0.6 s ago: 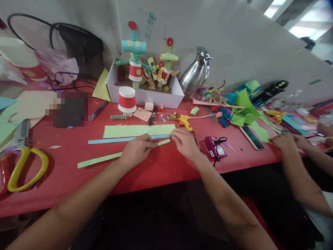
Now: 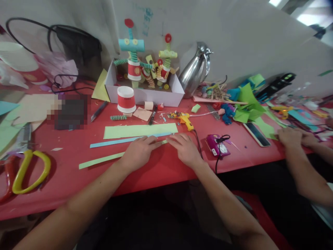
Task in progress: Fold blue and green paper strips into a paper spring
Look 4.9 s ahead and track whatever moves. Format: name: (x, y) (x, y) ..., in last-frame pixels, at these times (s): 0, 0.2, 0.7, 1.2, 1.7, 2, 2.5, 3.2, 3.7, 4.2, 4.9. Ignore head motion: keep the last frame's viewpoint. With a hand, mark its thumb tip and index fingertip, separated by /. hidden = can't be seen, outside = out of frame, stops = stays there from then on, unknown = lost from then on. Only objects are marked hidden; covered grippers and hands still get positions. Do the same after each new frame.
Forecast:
yellow hot glue gun: (185, 120) (185, 120) (185, 120) (185, 120) (185, 120) (185, 120) (186, 114) (160, 148) (144, 168) (145, 165) (161, 157)
left hand: (151, 147)/(164, 143) (152, 148)/(163, 143) (151, 147)/(158, 146) (135, 151)/(141, 150) (120, 157)/(126, 154) stops
right hand: (178, 146)/(167, 139) (177, 145)/(166, 141) (173, 148)/(162, 146) (161, 147)/(157, 148) (151, 148)/(151, 152) (178, 127)/(176, 126) (182, 122)/(184, 119) (161, 158)/(166, 148) (153, 173)/(152, 164) (154, 170)/(154, 161) (162, 166)/(166, 157)

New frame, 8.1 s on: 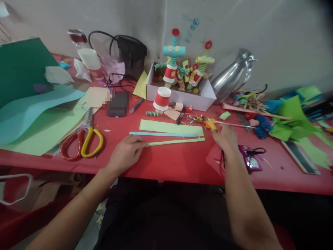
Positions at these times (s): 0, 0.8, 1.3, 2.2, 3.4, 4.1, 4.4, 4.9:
yellow hot glue gun: (210, 124) (219, 121) (194, 147) (165, 156) (168, 156) (155, 156) (156, 155) (178, 154)
left hand: (143, 145)/(149, 144) (142, 144)/(147, 143) (141, 145)/(147, 145) (141, 144)/(147, 146) (136, 147)/(142, 147) (133, 147)/(140, 142) stops
right hand: (212, 130)/(215, 127) (208, 130)/(212, 124) (186, 155)/(191, 149) (163, 163)/(162, 163) (166, 163)/(165, 161) (154, 162)/(153, 159) (153, 161)/(154, 157) (172, 160)/(174, 159)

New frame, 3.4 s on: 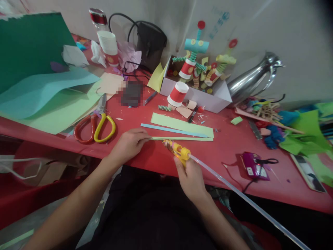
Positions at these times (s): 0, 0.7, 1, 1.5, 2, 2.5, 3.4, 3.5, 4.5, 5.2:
yellow hot glue gun: (180, 151) (168, 149) (167, 148) (189, 150) (221, 124) stops
left hand: (147, 139)/(152, 138) (144, 138)/(151, 134) (144, 138)/(150, 133) (144, 138)/(151, 134) (143, 140)/(152, 139) (144, 142)/(154, 140) (137, 134)/(143, 134) (134, 133)/(139, 133) (147, 139)/(150, 135) (165, 151)/(167, 143)
right hand: (176, 158)/(175, 156) (165, 155)/(163, 152) (165, 154)/(164, 151) (183, 156)/(183, 156) (216, 125)/(215, 130) (186, 138)/(177, 134) (157, 143)/(148, 140) (155, 143)/(145, 141) (194, 149)/(188, 146) (177, 151)/(171, 142)

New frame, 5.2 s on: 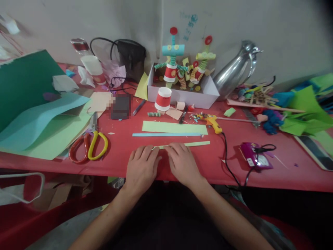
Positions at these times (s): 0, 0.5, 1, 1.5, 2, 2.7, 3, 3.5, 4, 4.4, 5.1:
narrow light green paper strip: (172, 146) (173, 145) (171, 129) (158, 121) (160, 122) (156, 122) (155, 121) (157, 121) (150, 116) (134, 114) (131, 110)
left hand: (158, 157)/(159, 149) (129, 147)/(130, 139) (159, 133)/(158, 131) (156, 117)/(156, 119) (139, 109)/(138, 110) (158, 123)/(159, 120) (155, 118)/(154, 120) (143, 110)/(145, 111) (150, 117)/(150, 109) (151, 115)/(149, 119) (133, 107)/(130, 113)
right hand: (170, 155)/(163, 147) (177, 146)/(174, 142) (180, 133)/(173, 129) (168, 127)/(167, 130) (170, 128)/(170, 132) (168, 128)/(166, 132) (167, 128)/(166, 132) (168, 128)/(168, 132) (169, 126)/(168, 131) (169, 127)/(169, 132) (202, 110)/(202, 104)

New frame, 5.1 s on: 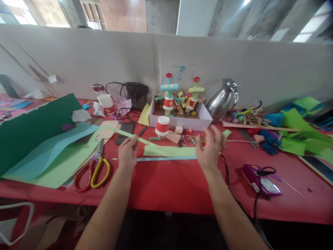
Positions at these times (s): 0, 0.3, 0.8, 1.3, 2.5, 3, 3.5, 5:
narrow light green paper strip: (136, 138) (145, 140) (144, 139) (140, 138) (163, 157) (133, 138) (147, 113) (195, 135)
narrow blue paper strip: (166, 158) (166, 158) (166, 158) (166, 158) (166, 158) (166, 158) (161, 153) (141, 137)
left hand: (138, 136)/(135, 141) (150, 139)/(147, 144) (150, 140)/(150, 140) (159, 147)/(156, 141) (138, 133)/(142, 136) (134, 135)/(136, 138) (156, 150)/(158, 151) (163, 150)/(162, 153)
right hand: (197, 136)/(197, 131) (162, 154)/(163, 159) (165, 154)/(164, 162) (162, 160)/(160, 163) (188, 181)/(186, 182) (187, 163)/(184, 164) (180, 155)/(178, 156) (179, 142)/(175, 140)

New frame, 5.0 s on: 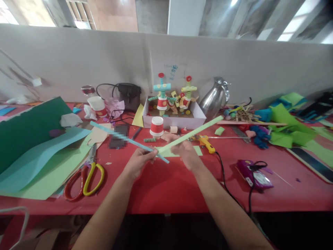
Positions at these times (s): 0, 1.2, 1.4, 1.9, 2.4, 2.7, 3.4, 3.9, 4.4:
narrow light green paper strip: (188, 135) (179, 129) (179, 130) (174, 132) (175, 139) stops
narrow blue paper strip: (131, 141) (135, 133) (136, 136) (134, 137) (133, 135) (132, 135) (142, 140) stops
yellow hot glue gun: (206, 142) (206, 142) (206, 142) (206, 142) (206, 142) (205, 141) (197, 150) (177, 169) (174, 171)
left hand: (158, 152)/(157, 155) (162, 156)/(157, 149) (164, 156)/(162, 152) (164, 155)/(163, 153) (164, 157)/(161, 154) (161, 153)/(160, 154) (164, 164)/(162, 162) (161, 165)/(160, 163) (161, 166)/(160, 164)
right hand: (173, 143)/(170, 140) (165, 149)/(165, 149) (164, 149)/(166, 151) (163, 150)/(167, 152) (205, 144)/(206, 142) (208, 147)/(208, 149) (203, 143)/(203, 146) (188, 174)/(188, 163) (186, 176)/(186, 168)

